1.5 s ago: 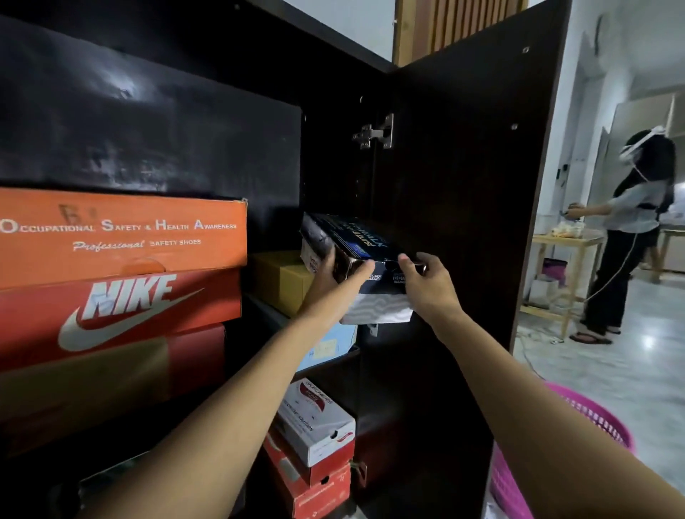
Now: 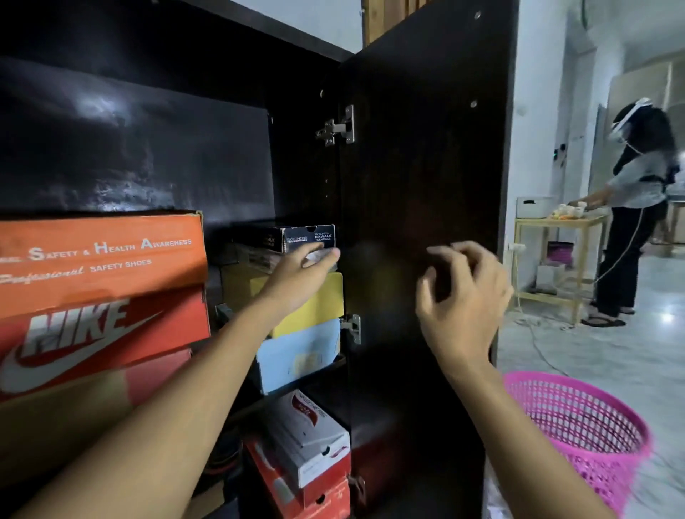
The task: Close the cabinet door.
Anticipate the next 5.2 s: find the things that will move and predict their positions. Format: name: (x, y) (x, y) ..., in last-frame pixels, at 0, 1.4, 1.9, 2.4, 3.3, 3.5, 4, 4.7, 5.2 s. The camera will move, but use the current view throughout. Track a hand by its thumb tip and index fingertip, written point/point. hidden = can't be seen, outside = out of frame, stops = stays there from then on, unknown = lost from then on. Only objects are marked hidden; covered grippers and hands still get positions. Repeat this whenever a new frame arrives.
dark wood-grain cabinet door: (420, 257) (278, 266) (293, 281) stops
dark cabinet door with silver handle: hidden outside outside outside (3, 386) (52, 348) (15, 304) (45, 312) (45, 312)
left hand: (339, 249)/(330, 245) (198, 236)/(186, 203) (186, 252)/(185, 237) unknown
right hand: (430, 272)/(435, 246) (200, 308)/(220, 248) (222, 303)/(217, 277) outside (112, 416)/(115, 320) (196, 349)/(205, 277) (182, 321)/(194, 266) (257, 327)/(255, 287) (485, 511)/(476, 495)

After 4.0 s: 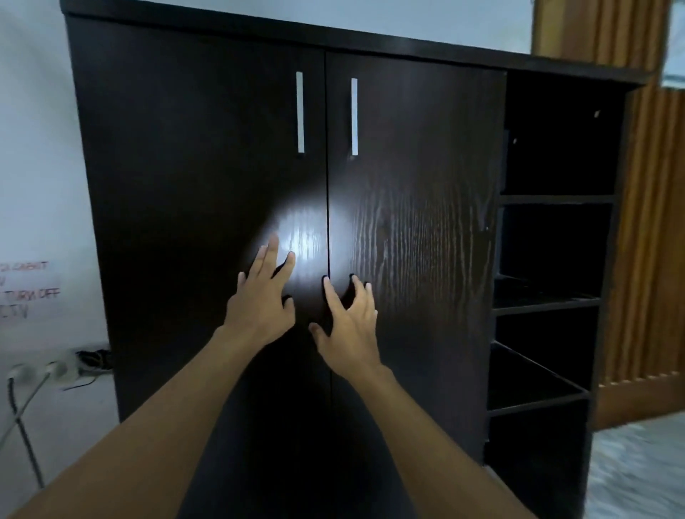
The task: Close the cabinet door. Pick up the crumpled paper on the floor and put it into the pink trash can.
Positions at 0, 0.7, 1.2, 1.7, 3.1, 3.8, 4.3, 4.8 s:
dark cabinet door with silver handle: (214, 289) (228, 299) (228, 299) hidden hidden hidden hidden hidden
left hand: (289, 297)/(291, 249) (340, 314)/(334, 268) outside outside outside outside outside outside
right hand: (313, 322)/(328, 276) (375, 341)/(377, 301) outside outside outside outside outside outside

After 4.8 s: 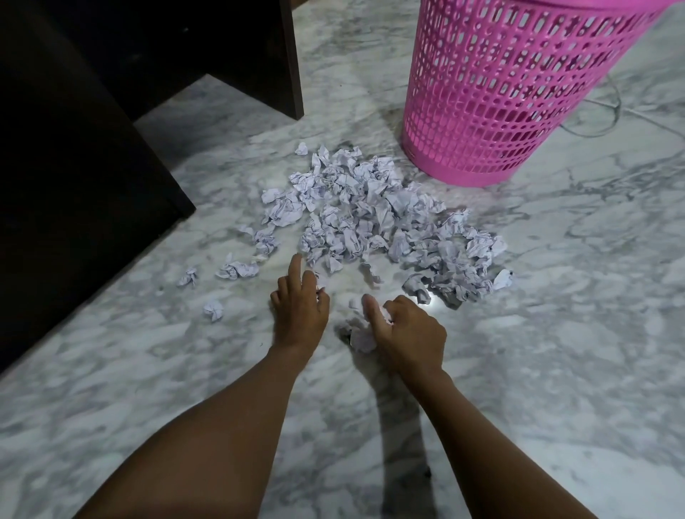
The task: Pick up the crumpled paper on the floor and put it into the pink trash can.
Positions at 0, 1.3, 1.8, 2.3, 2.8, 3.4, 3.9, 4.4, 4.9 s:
handful of crumpled white paper: (308, 287) (218, 280) (219, 275) (248, 248) (266, 237) (256, 234) (267, 213) (273, 218) (279, 221)
handful of crumpled white paper: (375, 321) (351, 298) (318, 256) (307, 253) (320, 251) (329, 215) (308, 262) (313, 215) (315, 226)
left hand: (317, 296)/(311, 287) (234, 284)/(242, 280) (244, 281)/(222, 271) (277, 252)/(246, 216) (275, 240)/(270, 234) (266, 231)/(262, 239) (277, 208)/(269, 216) (284, 224)/(275, 218) (296, 218)/(287, 216)
right hand: (372, 296)/(393, 333) (336, 299)/(342, 284) (304, 260)/(309, 253) (290, 264)/(291, 241) (306, 252)/(309, 247) (311, 218)/(310, 220) (294, 266)/(302, 254) (302, 223)/(302, 197) (304, 230)/(308, 216)

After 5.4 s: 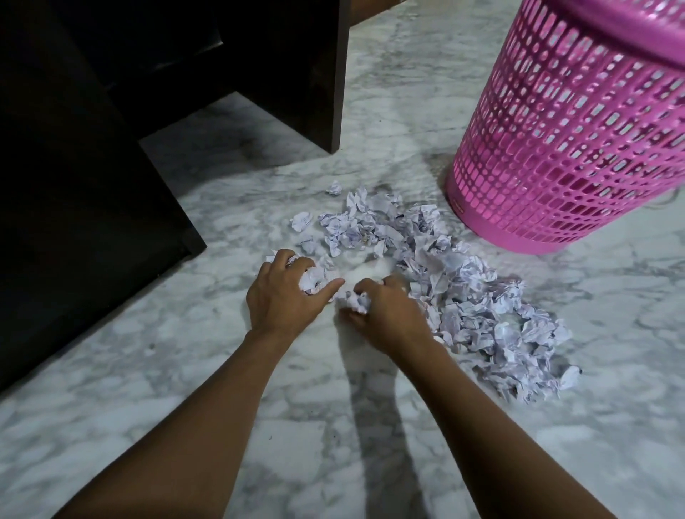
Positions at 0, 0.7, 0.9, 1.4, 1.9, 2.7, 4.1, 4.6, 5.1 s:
handful of crumpled white paper: (307, 278) (285, 275) (320, 225) outside outside hidden hidden hidden hidden
handful of crumpled white paper: (359, 302) (383, 292) (427, 226) outside (677, 57) hidden hidden hidden hidden
handful of crumpled white paper: hidden hidden hidden hidden hidden (453, 327) (429, 321) (434, 314) (442, 311)
large handful of crumpled white paper: hidden hidden hidden hidden hidden (509, 345) (461, 318) (470, 322) (530, 315)
left hand: (339, 280)/(311, 270) (302, 281)/(297, 275) (341, 232)/(333, 230) outside outside (631, 120)/(617, 35) (441, 339)/(441, 295) (436, 324)/(435, 299) (442, 317)/(442, 294)
right hand: (340, 305)/(355, 290) (364, 304)/(364, 296) (392, 234)/(396, 223) outside outside (497, 363)/(537, 310) (452, 320)/(461, 299) (454, 327)/(459, 301) (521, 313)/(523, 297)

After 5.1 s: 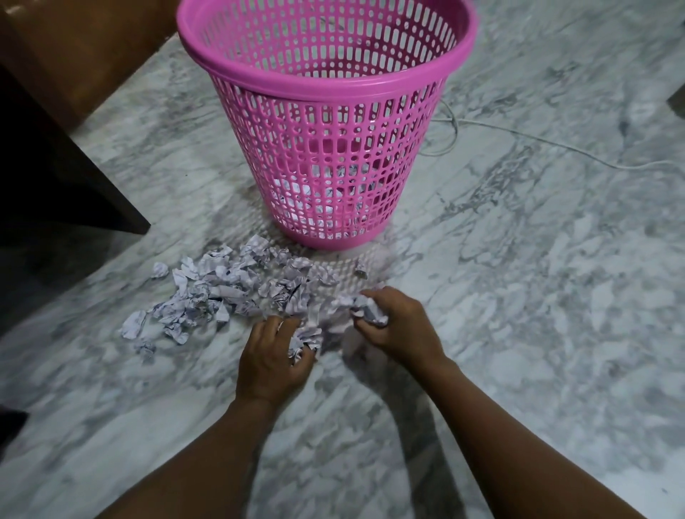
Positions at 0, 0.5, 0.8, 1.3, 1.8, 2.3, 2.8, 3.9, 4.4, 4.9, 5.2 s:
handful of crumpled white paper: (302, 341) (306, 342) (307, 337) (307, 333) (308, 333) (304, 332) (307, 315) (304, 352) (274, 309) (206, 40) outside
large handful of crumpled white paper: (366, 310) (358, 305) (351, 300) (414, 315) (400, 324) (357, 319) (347, 271) (310, 288) (341, 278) (345, 7) outside
left hand: (303, 347)/(299, 324) (305, 346)/(298, 326) (308, 343)/(299, 324) (315, 340)/(303, 319) (315, 338)/(304, 319) (311, 336)/(304, 319) (318, 323)/(305, 305) (305, 366)/(299, 348) (289, 311)/(276, 319) (232, 34)/(217, 20) outside
right hand: (356, 316)/(358, 296) (350, 315)/(351, 290) (343, 313)/(343, 282) (418, 327)/(423, 306) (401, 337)/(399, 312) (357, 332)/(358, 301) (349, 279)/(350, 253) (315, 296)/(315, 265) (334, 287)/(335, 273) (318, 47)/(324, 11) outside

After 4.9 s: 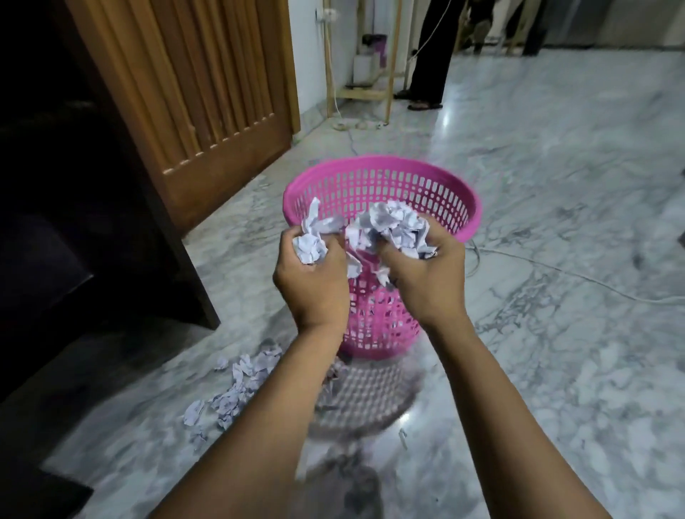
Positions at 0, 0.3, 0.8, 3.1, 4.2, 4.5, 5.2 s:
handful of crumpled white paper: (315, 242) (354, 156) (373, 226) hidden hidden hidden hidden
large handful of crumpled white paper: (394, 230) (403, 160) (406, 189) hidden hidden hidden hidden
handful of crumpled white paper: (230, 398) (230, 398) (230, 398) (244, 399) (209, 392) (224, 409) (212, 402)
handful of crumpled white paper: (262, 369) (262, 369) (262, 369) (271, 390) (242, 353) (242, 360) (250, 396)
left hand: (327, 234)/(321, 230) (368, 162)/(364, 165) (396, 222)/(383, 189) (264, 405)/(252, 373) (215, 401)/(215, 381) (238, 415)/(231, 402) (216, 401)/(210, 399)
right hand: (376, 244)/(381, 230) (395, 174)/(399, 177) (403, 199)/(417, 177) (268, 415)/(252, 371) (238, 365)/(244, 341) (244, 371)/(242, 348) (248, 414)/(246, 387)

